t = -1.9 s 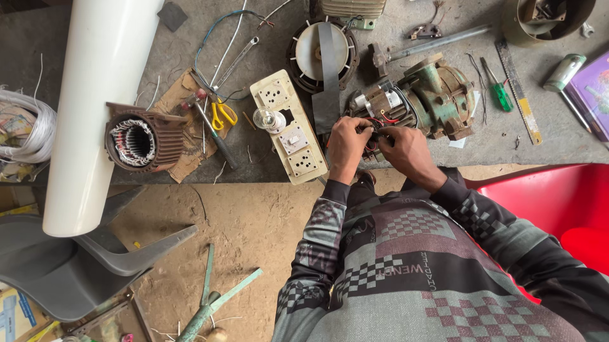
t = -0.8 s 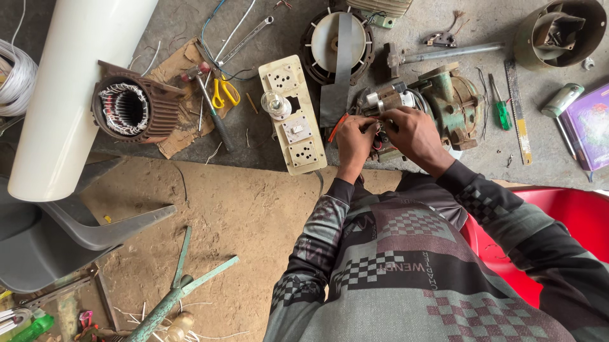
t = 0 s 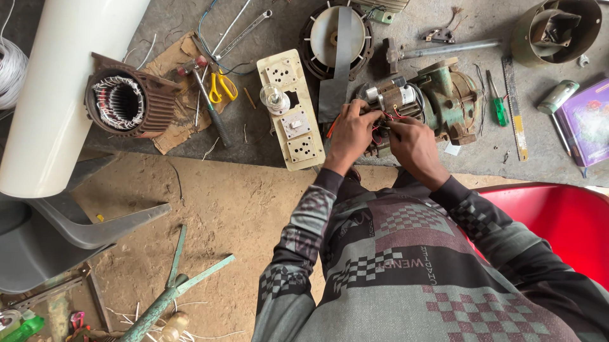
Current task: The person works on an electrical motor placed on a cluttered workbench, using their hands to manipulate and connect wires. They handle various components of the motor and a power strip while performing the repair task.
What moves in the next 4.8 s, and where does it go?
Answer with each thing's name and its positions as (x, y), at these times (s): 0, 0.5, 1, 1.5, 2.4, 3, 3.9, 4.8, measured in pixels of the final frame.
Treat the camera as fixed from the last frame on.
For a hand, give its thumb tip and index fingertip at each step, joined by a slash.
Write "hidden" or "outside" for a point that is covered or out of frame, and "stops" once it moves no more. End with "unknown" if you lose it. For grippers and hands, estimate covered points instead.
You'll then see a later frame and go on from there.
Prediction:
red and black motor wires: (383, 123) (372, 129) (371, 134) (377, 130) (377, 124) (376, 127) (371, 126) (377, 126)
left hand: (372, 123)/(380, 112) (367, 119)/(369, 113) (370, 119)/(371, 115) (373, 121)/(376, 115) (371, 122)/(375, 116) (373, 119)/(373, 112) (368, 126)/(364, 116) (366, 128)/(372, 116)
right hand: (391, 130)/(388, 121) (376, 121)/(387, 127) (369, 112)/(379, 114) (384, 126)/(383, 119) (380, 131)/(383, 128) (379, 118)/(382, 115) (374, 122)/(373, 116) (381, 130)/(378, 125)

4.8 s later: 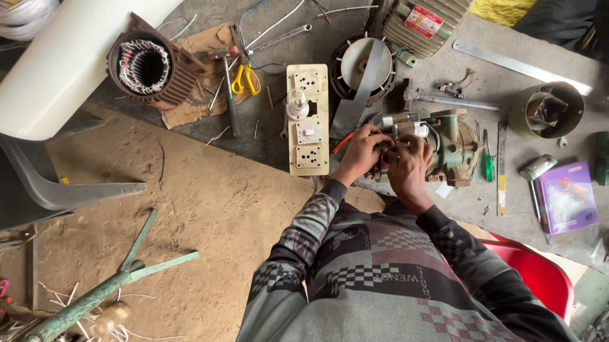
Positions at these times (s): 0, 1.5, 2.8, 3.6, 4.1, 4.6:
red and black motor wires: (391, 149) (405, 150) (411, 153) (419, 153) (402, 153) (404, 153)
left hand: (381, 148)/(389, 139) (399, 153)/(400, 141) (403, 145)/(406, 145) (410, 150)/(413, 143) (421, 174)/(421, 184) (428, 173)/(422, 180)
right hand: (394, 154)/(392, 149) (414, 156)/(413, 147) (409, 176)/(407, 168) (411, 183)/(409, 174) (430, 183)/(434, 183) (425, 186)/(429, 184)

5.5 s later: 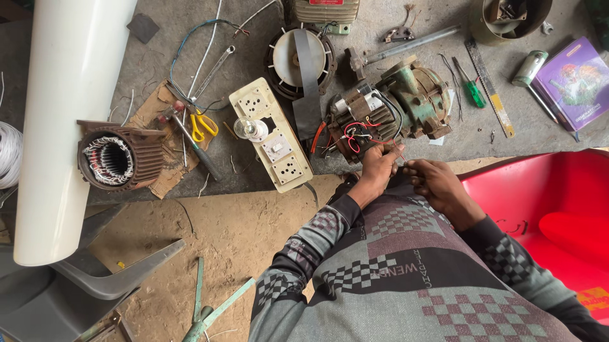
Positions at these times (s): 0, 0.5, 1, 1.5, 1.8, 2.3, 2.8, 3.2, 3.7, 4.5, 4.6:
red and black motor wires: (364, 136) (364, 136) (363, 136) (360, 135) (359, 136) (358, 136) (360, 135) (366, 142) (368, 146) stops
left hand: (402, 144)/(399, 152) (400, 149)/(399, 157) (413, 157)/(408, 165) (409, 151)/(405, 163) (407, 145)/(406, 154) (403, 142)/(400, 153) (415, 150)/(413, 152) (426, 154)/(420, 162) (435, 155)/(430, 164) stops
right hand: (414, 161)/(408, 167) (410, 162)/(404, 165) (413, 167)/(412, 176) (412, 169)/(420, 167) (412, 155)/(412, 163) (414, 160)/(408, 161) (421, 159)/(417, 168) (421, 161)/(420, 160) (426, 164)/(432, 162) (436, 161)/(439, 169) (436, 161)/(440, 166)

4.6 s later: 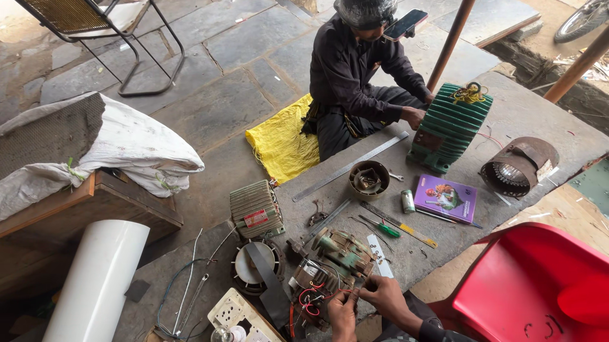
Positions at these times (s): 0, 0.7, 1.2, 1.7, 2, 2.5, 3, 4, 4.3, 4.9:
red and black motor wires: (312, 301) (309, 299) (308, 299) (296, 297) stops
left hand: (358, 284)/(359, 292) (348, 290)/(349, 289) (341, 291)/(346, 294) (324, 303)/(320, 294) (311, 306)/(311, 304) (286, 303)/(286, 300) (294, 296)/(293, 293) (296, 297)/(292, 287) (294, 300)/(290, 287) (298, 302)/(292, 286)
right hand: (361, 290)/(369, 293) (355, 289)/(357, 290) (352, 289)/(354, 292) (332, 303)/(329, 292) (317, 307)/(310, 298) (303, 301)/(298, 296) (302, 298)/(299, 296) (297, 300)/(291, 291) (300, 299)/(296, 295) (304, 298)/(307, 292)

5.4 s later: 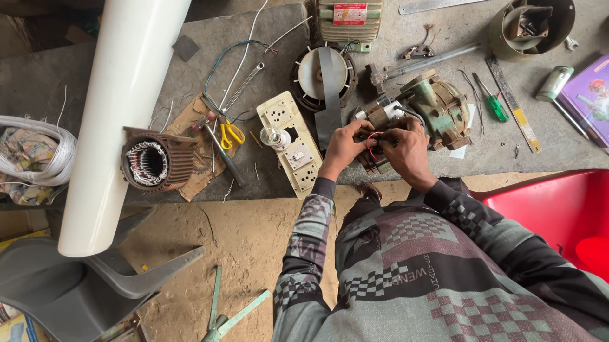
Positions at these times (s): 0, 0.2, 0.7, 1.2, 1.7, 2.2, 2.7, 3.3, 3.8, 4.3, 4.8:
red and black motor wires: (374, 143) (373, 143) (374, 142) (375, 141) (375, 142) (375, 142) (377, 141) (385, 142) (395, 138) (398, 137) (390, 141)
thin black insulation sleeve: (480, 114) (480, 114) (480, 114) (480, 114) (480, 114) (480, 114) (480, 114) (480, 114) (480, 114) (464, 125) (467, 121)
left hand: (377, 141)/(370, 127) (372, 143)/(371, 133) (363, 136)/(372, 130) (364, 139)/(371, 129) (364, 138)/(371, 128) (370, 134)/(370, 128) (376, 138)/(371, 130) (379, 137)/(376, 132) (389, 135)/(384, 129) (391, 133)/(386, 126) (382, 138)/(379, 131)
right hand: (382, 143)/(384, 136) (383, 144)/(382, 135) (383, 143)/(381, 133) (380, 140)/(386, 134) (381, 140)/(386, 135) (381, 141)/(387, 136) (383, 142)/(387, 134) (400, 164)/(397, 150) (496, 134)/(498, 130) (490, 114)/(489, 113) (479, 112)/(480, 111)

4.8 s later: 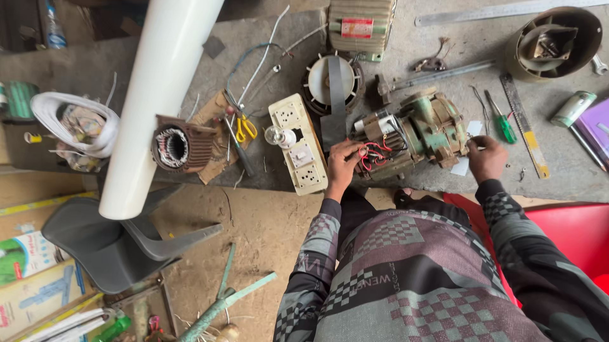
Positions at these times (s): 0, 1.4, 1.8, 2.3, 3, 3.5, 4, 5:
red and black motor wires: (373, 155) (353, 150) (353, 151) (369, 152) (375, 154) (371, 156) (360, 153) (344, 156)
thin black insulation sleeve: (470, 139) (360, 149) (361, 151) hidden hidden hidden hidden hidden
left hand: (366, 151)/(364, 144) (344, 145)/(345, 144) (345, 145)/(346, 142) (362, 149)/(360, 142) (370, 149)/(367, 143) (365, 150)/(362, 143) (326, 159)/(325, 155) (315, 175)/(316, 172)
right hand: (466, 135)/(469, 134) (354, 159)/(357, 151) (356, 157)/(353, 147) (449, 162)/(450, 158) (467, 147)/(472, 145) (491, 134)/(493, 137) (358, 163)/(361, 155) (351, 153)/(354, 147)

